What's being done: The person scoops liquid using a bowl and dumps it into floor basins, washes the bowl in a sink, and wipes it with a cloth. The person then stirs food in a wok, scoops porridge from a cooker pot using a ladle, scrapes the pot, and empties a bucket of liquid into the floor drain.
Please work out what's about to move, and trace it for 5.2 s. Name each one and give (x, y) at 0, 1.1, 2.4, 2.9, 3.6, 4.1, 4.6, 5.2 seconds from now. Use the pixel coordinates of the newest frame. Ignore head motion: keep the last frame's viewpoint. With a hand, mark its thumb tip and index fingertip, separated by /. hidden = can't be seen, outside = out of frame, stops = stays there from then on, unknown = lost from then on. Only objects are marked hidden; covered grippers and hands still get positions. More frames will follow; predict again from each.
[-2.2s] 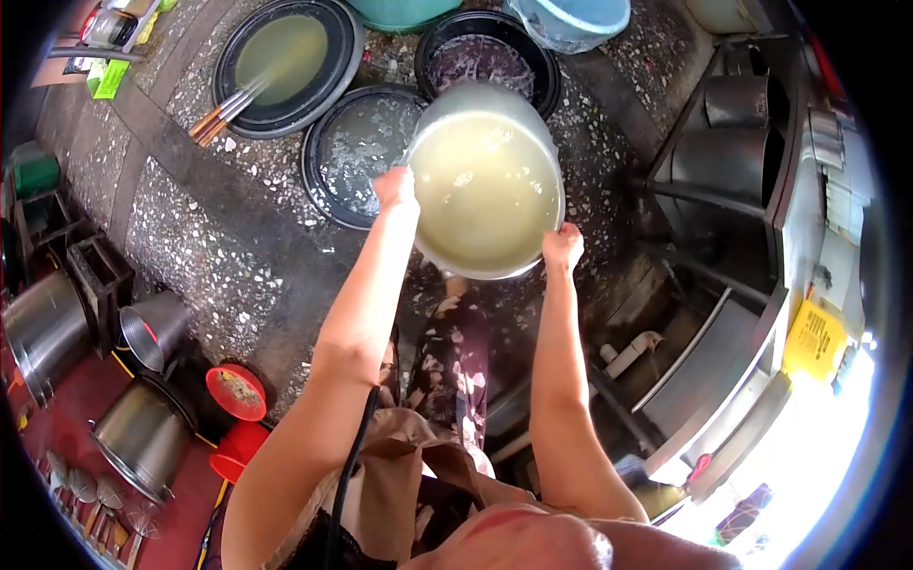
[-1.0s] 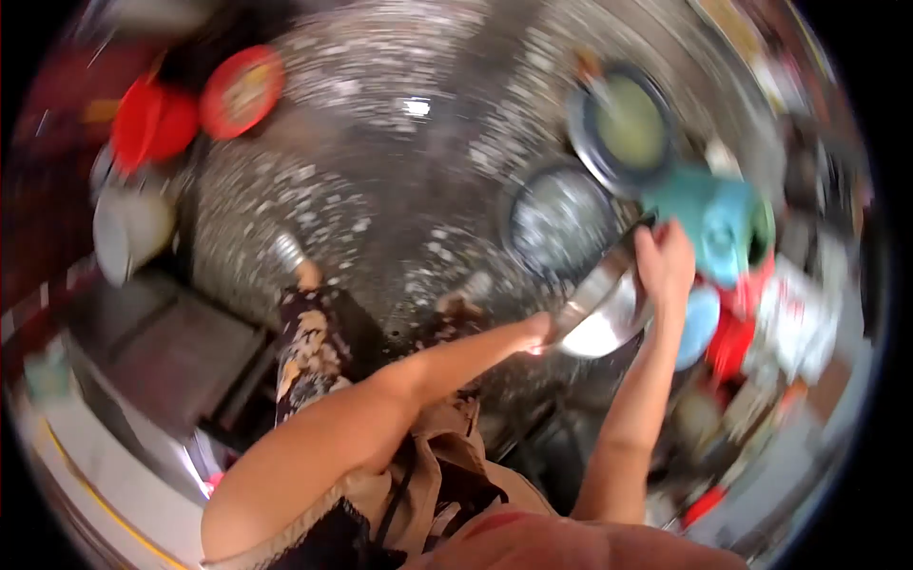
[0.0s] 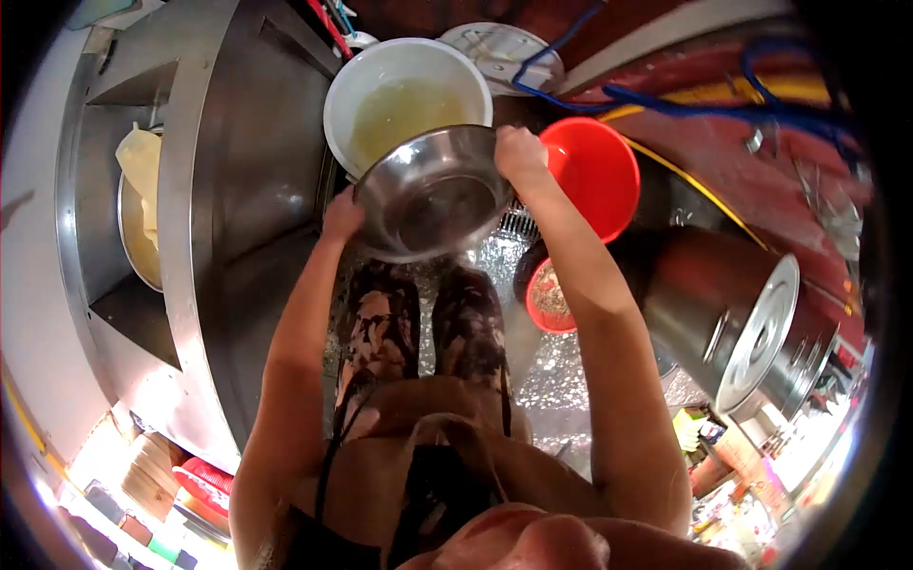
stainless steel bowl: (434, 194) (415, 145) (413, 95) (471, 131) (558, 439) (491, 533) (444, 539) (416, 543)
left hand: (362, 196)/(360, 187) (379, 129)/(376, 133) (349, 95)/(348, 90) (395, 111)/(395, 102) (562, 418)/(569, 419) (513, 524)/(518, 525) (466, 535)/(467, 537) (435, 535)/(434, 534)
right hand: (506, 141)/(504, 140) (462, 145)/(461, 147) (473, 112)/(478, 107) (543, 169)/(546, 165) (538, 464)/(544, 462) (464, 542)/(466, 542) (416, 544)/(417, 544) (403, 555)/(403, 553)

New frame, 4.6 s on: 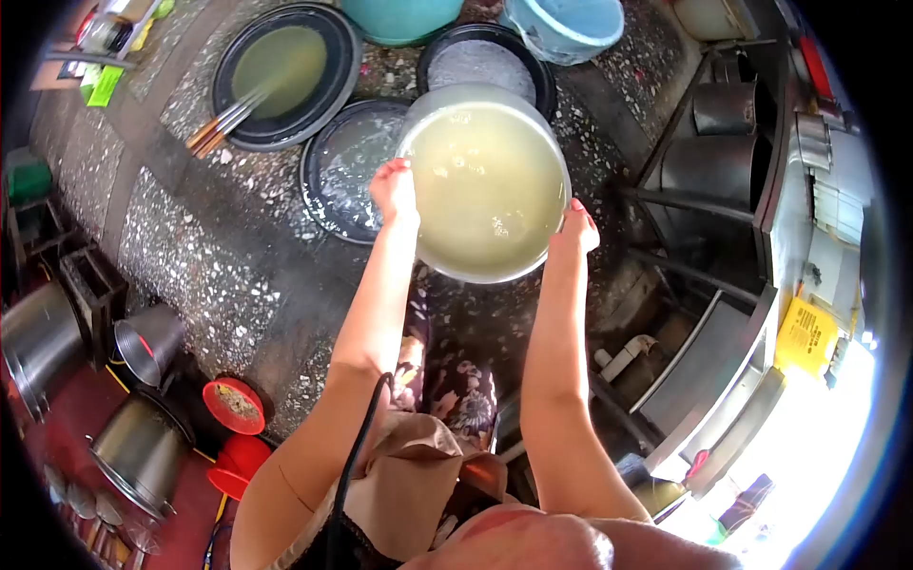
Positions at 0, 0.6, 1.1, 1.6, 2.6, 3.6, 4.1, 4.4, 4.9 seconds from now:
stainless steel bowl: (482, 184) (584, 161) (606, 70) (293, 466) (317, 538) (319, 495) (318, 502) (314, 515) (295, 543)
left hand: (407, 173)/(405, 162) (520, 150)/(522, 150) (599, 159)/(600, 161) (327, 470)/(319, 460) (337, 547)/(338, 544) (331, 500)/(331, 496) (333, 507)/(334, 505) (331, 518)/(333, 518) (312, 547)/(313, 543)
right hand: (571, 209)/(572, 200) (651, 141)/(647, 139) outside (237, 461)/(220, 447) (290, 533)/(289, 528) (313, 495)/(316, 492) (314, 503)/(314, 502) (312, 515)/(311, 513) (295, 537)/(293, 534)

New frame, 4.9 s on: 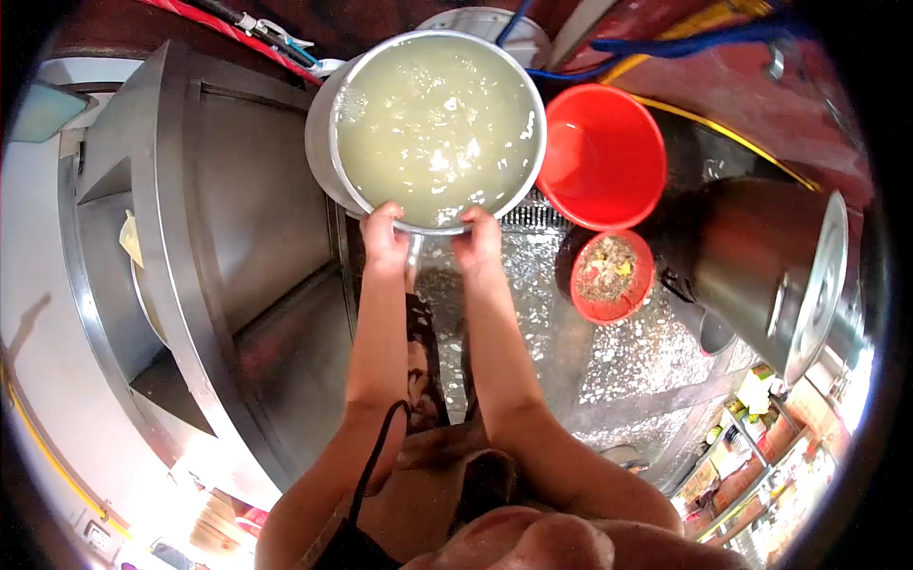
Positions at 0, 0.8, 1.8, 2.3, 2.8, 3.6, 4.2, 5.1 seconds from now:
stainless steel bowl: (437, 133) (603, 497) (513, 545) (502, 550) (499, 566) outside outside (327, 561)
left hand: (398, 206)/(393, 189) (563, 507)/(571, 500) (515, 541)/(518, 537) (507, 549)/(506, 545) (537, 510)/(538, 504) (486, 535)/(485, 527) (425, 517)/(425, 510) outside
right hand: (465, 214)/(468, 200) (554, 518)/(562, 507) (496, 548)/(495, 544) (489, 555)/(486, 551) outside outside outside outside/(430, 562)

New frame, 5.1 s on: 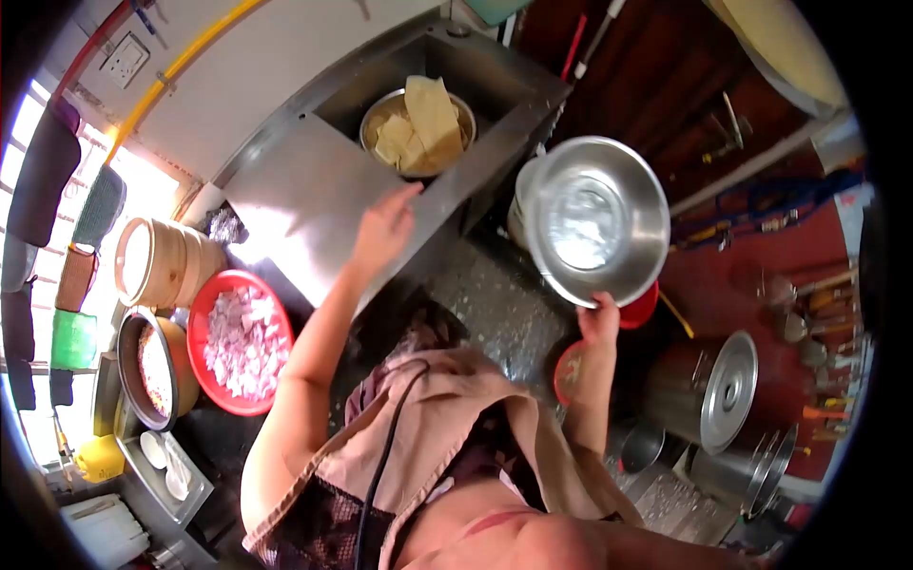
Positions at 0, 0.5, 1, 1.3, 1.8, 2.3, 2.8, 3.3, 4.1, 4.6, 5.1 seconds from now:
stainless steel bowl: (596, 221) (507, 120) (434, 58) (423, 47) (437, 74) (438, 75) (426, 86) (420, 93) (417, 90) (404, 103) (548, 155)

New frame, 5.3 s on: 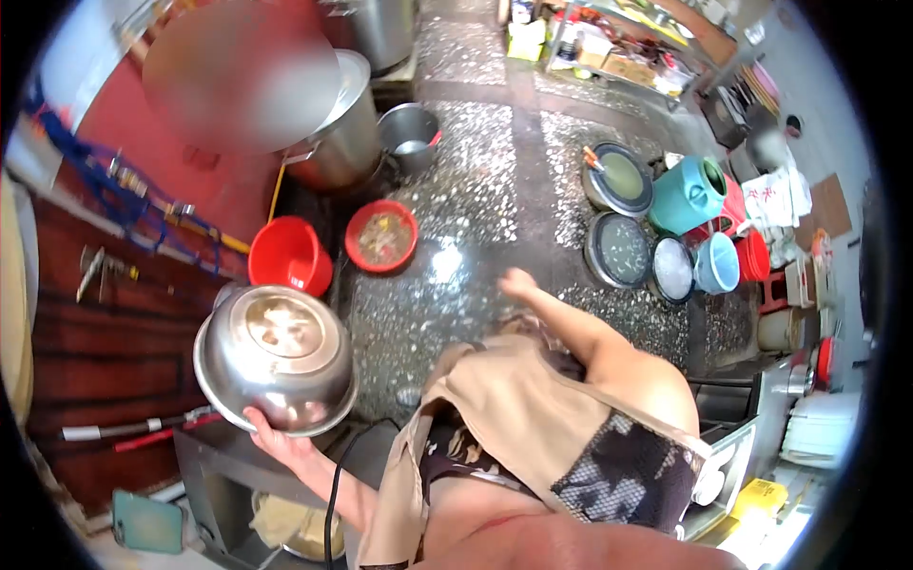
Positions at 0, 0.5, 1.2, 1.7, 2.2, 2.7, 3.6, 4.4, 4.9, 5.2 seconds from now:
stainless steel bowl: (275, 361) (487, 97) outside outside outside outside outside outside outside outside
left hand: (247, 413)/(252, 398) (463, 86)/(452, 92) outside outside outside outside outside outside outside outside
right hand: (497, 286)/(502, 286) (604, 212)/(603, 215) (622, 178)/(623, 186) (566, 29)/(568, 33) outside outside outside outside outside outside

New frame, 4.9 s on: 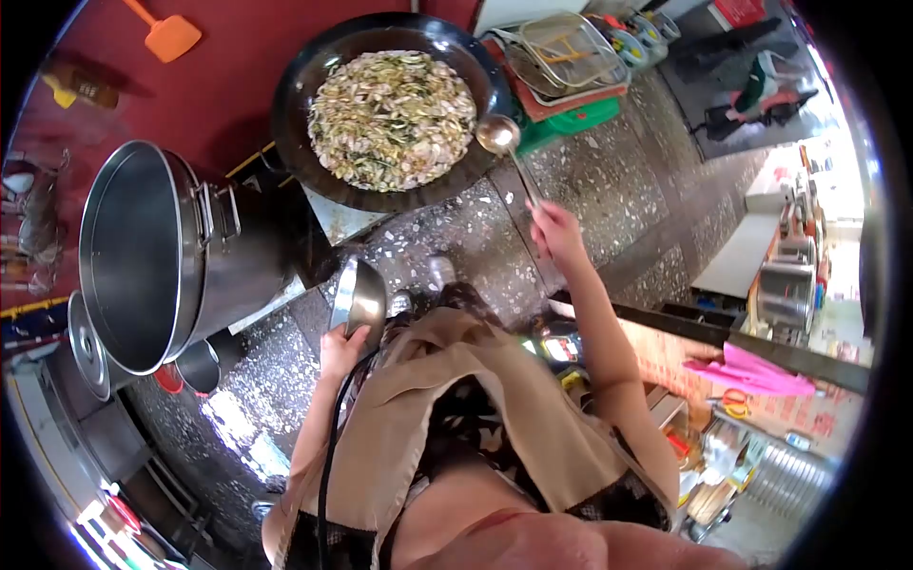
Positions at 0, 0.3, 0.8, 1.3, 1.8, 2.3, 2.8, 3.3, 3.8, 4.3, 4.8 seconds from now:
stainless steel bowl: (358, 306) (324, 332) (326, 342) (312, 327) (306, 335) (305, 337) (304, 334) (311, 330) (312, 325) (316, 343) (315, 329)
metal ladle: (511, 157) (469, 70) (374, 97) (461, 75) (407, 122) (425, 158) (403, 97) (411, 92) (416, 66) (372, 105) (412, 153)
left hand: (366, 329)/(358, 332) (331, 351)/(330, 351) (330, 351)/(331, 358) (319, 340)/(316, 345) (314, 346)/(312, 350) (311, 348)/(309, 353) (310, 346)/(308, 351) (318, 342)/(316, 346) (320, 340)/(316, 346) (322, 353)/(321, 359) (322, 344)/(319, 348)
right hand: (538, 213)/(529, 209) (480, 98)/(482, 93) (392, 102)/(387, 97) (476, 99)/(473, 93) (427, 131)/(430, 127) (438, 156)/(438, 159) (415, 100)/(416, 104) (422, 96)/(426, 93) (439, 80)/(438, 78) (390, 98)/(378, 97) (453, 154)/(444, 154)

